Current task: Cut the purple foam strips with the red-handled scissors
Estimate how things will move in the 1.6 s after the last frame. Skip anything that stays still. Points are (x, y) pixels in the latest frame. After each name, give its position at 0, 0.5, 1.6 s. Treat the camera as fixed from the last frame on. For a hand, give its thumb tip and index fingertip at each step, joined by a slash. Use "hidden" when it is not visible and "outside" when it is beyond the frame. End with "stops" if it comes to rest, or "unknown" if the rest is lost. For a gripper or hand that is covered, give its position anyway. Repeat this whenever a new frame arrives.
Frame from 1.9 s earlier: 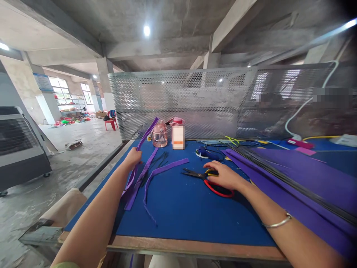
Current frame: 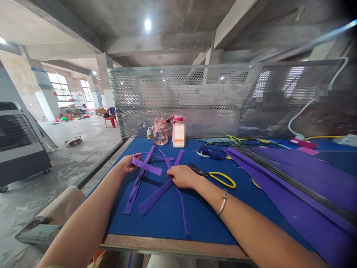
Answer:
wide purple foam strip: (166, 186) (158, 180) (179, 175)
narrow purple foam strip: (177, 188) (164, 192) (159, 187)
purple foam strip: (137, 162) (135, 189) (146, 163)
left hand: (145, 156)/(142, 156) (156, 163)/(156, 163) (176, 156)/(180, 166)
right hand: (173, 177)/(168, 180) (171, 174)/(161, 167) (190, 158)/(181, 154)

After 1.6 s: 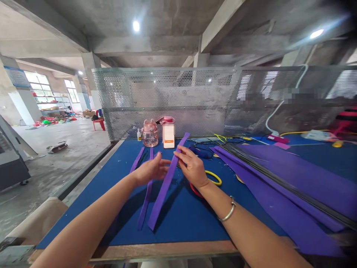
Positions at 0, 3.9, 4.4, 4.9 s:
red and yellow handled scissors: (205, 181) (195, 178) (197, 155) (191, 164)
wide purple foam strip: (169, 176) (139, 166) (140, 167) (135, 169)
left hand: (165, 158)/(170, 167) (176, 149)/(173, 159) (177, 155)/(173, 158) (174, 156)/(174, 162)
right hand: (179, 158)/(170, 155) (200, 185)/(195, 174) (189, 159)/(190, 148) unknown

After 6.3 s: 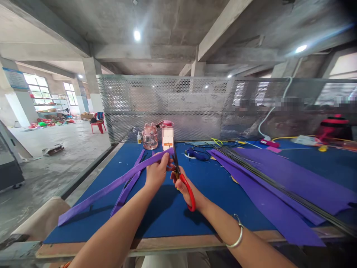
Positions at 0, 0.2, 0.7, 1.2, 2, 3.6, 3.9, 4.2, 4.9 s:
wide purple foam strip: (123, 179) (127, 176) (129, 175) (127, 176) (139, 162) (133, 173) (137, 167) (138, 168) (136, 170)
left hand: (169, 152)/(170, 159) (172, 153)/(171, 160) (174, 154)/(173, 160) (173, 153)/(172, 158) (177, 144)/(179, 152) (176, 151)/(176, 160) (177, 151)/(175, 163) (175, 149)/(175, 160) (177, 152)/(178, 160)
right hand: (178, 181)/(169, 171) (180, 179)/(170, 169) (180, 175)/(171, 171) (179, 173)/(171, 172) (184, 164)/(176, 168) (185, 172)/(175, 170) (189, 169)/(175, 171) (187, 171)/(175, 172) (186, 169)/(177, 172)

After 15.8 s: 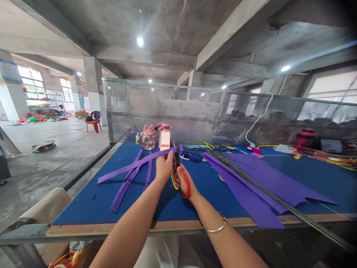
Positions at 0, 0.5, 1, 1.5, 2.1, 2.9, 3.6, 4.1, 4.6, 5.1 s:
wide purple foam strip: (141, 162) (144, 159) (144, 160) (144, 160) (144, 160) (144, 161) (146, 159) (145, 160) (148, 159) (148, 158)

